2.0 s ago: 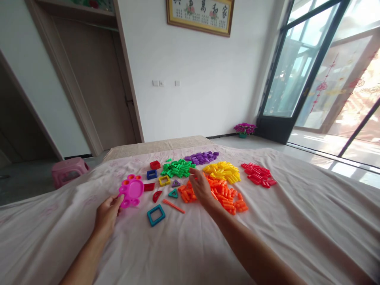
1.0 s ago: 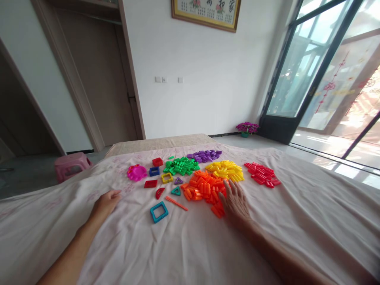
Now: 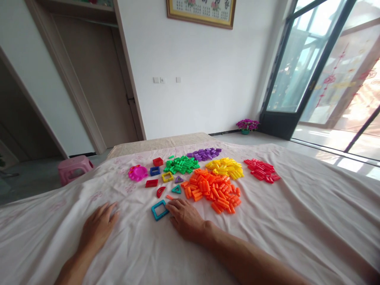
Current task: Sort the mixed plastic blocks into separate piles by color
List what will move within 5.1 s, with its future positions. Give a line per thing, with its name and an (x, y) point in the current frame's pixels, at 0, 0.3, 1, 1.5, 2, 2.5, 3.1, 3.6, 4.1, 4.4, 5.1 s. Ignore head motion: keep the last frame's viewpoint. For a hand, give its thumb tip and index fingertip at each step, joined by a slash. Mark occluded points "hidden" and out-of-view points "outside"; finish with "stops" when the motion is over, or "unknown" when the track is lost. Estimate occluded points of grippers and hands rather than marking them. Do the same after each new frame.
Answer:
teal square magnetic tile: (160, 210) (160, 210) (160, 210) (160, 210) (160, 210) (160, 210) (160, 210) (160, 210) (156, 210) (150, 204) (152, 207)
thin orange stick: (169, 197) (169, 197) (169, 197) (169, 197) (169, 197) (169, 197) (169, 197) (169, 197) (169, 197) (169, 198) (163, 206)
left hand: (115, 212)/(115, 204) (115, 212)/(114, 204) (115, 212)/(115, 205) (115, 212)/(114, 205) (115, 212)/(114, 205) (115, 211)/(115, 204) (115, 212)/(115, 204) (137, 211)/(139, 201) (157, 216)/(160, 208) (150, 207)/(154, 204) unknown
right hand: (171, 219)/(163, 208) (171, 220)/(163, 208) (171, 219)/(164, 208) (171, 220)/(164, 208) (170, 220)/(163, 209) (171, 220)/(163, 209) (175, 225)/(168, 228) (173, 223)/(166, 227) (175, 223)/(167, 226) (180, 211)/(170, 205) (176, 211)/(169, 210)

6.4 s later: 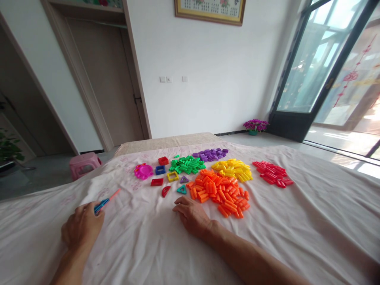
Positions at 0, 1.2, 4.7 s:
red semicircle magnetic tile: (166, 191) (157, 191) hidden

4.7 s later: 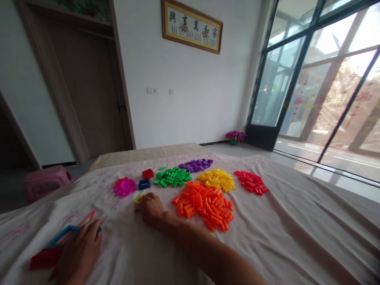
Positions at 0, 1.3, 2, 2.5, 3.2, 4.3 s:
yellow square magnetic tile: hidden (91, 224) hidden hidden hidden (78, 237)
dark blue square magnetic tile: (144, 184) (115, 213) (96, 214) (91, 214) stops
red square magnetic tile: (148, 173) (145, 173) (135, 180) (111, 202) (113, 199) (113, 199)
pile of orange blocks: (205, 203) (205, 203) (205, 203) (205, 203) (197, 207) (162, 217)
left hand: (98, 230)/(102, 220) (119, 229)/(125, 217) (104, 226)/(108, 216) (102, 226)/(105, 211) (105, 226)/(105, 214) (155, 244)/(163, 222)

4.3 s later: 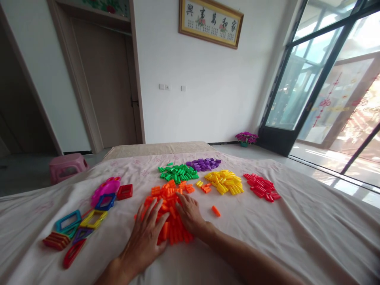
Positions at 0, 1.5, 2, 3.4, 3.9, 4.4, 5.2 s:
pile of orange blocks: (169, 211) (147, 196) (145, 208) stops
pile of green blocks: (178, 173) (175, 172) (161, 184) (151, 195) stops
pile of yellow blocks: (224, 181) (224, 181) (224, 181) (229, 181) (223, 183) (193, 195) (177, 204)
left hand: (161, 235)/(169, 215) (146, 220)/(143, 197) (148, 217)/(142, 195) (140, 215)/(142, 195) (142, 213)/(144, 196) (149, 219)/(146, 199) (146, 215)/(146, 199)
right hand: (178, 204)/(175, 194) (183, 165)/(184, 162) (158, 182)/(160, 184) (207, 168)/(205, 166) (225, 170)/(225, 173) (180, 181)/(178, 185) unknown

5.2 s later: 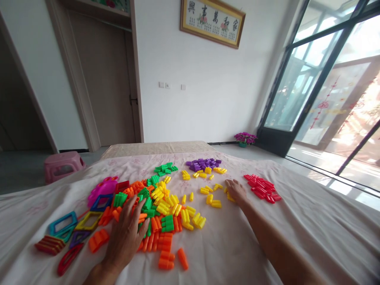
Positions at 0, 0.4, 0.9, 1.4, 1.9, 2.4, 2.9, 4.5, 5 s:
pile of orange blocks: (146, 222) (146, 222) (146, 222) (141, 216) (140, 217) (139, 218) (134, 214) (121, 219) (132, 226)
pile of green blocks: (150, 202) (150, 202) (150, 202) (150, 202) (150, 202) (150, 202) (149, 195) hidden (138, 195)
pile of yellow blocks: (178, 206) (181, 205) (181, 203) (179, 204) (178, 204) (179, 204) (178, 205) (168, 209) (172, 205)
left hand: (146, 217)/(146, 200) (145, 217)/(146, 200) (172, 256)/(173, 218) (177, 250)/(181, 226) (166, 237)/(178, 227) (161, 230)/(174, 221) (151, 213)/(161, 201) (153, 193)/(158, 179) (124, 206)/(125, 197)

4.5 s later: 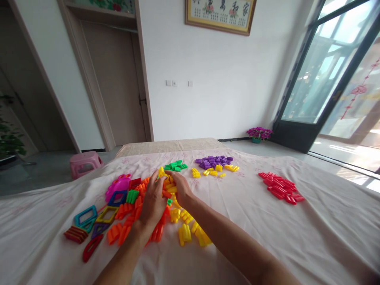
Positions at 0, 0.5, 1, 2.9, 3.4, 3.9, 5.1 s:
pink plastic paint palette: (118, 186) (118, 186) (118, 186) (117, 183) (188, 194) (277, 169) (278, 168)
pile of orange blocks: (134, 215) (144, 222) stops
pile of red blocks: (281, 188) (281, 188) (281, 188) (281, 188) (281, 188) (278, 186) (241, 200)
left hand: (163, 190)/(168, 177) (137, 202)/(138, 194) (136, 205)/(139, 198) (115, 178)/(111, 177) (178, 194)/(177, 196) (200, 248)/(212, 231) (189, 227)/(199, 219)
right hand: (170, 173)/(164, 173) (209, 169)/(209, 165) (225, 167)/(225, 164) (241, 189)/(238, 185) (202, 196)/(196, 178) (287, 178)/(283, 179) (285, 179)/(281, 178)

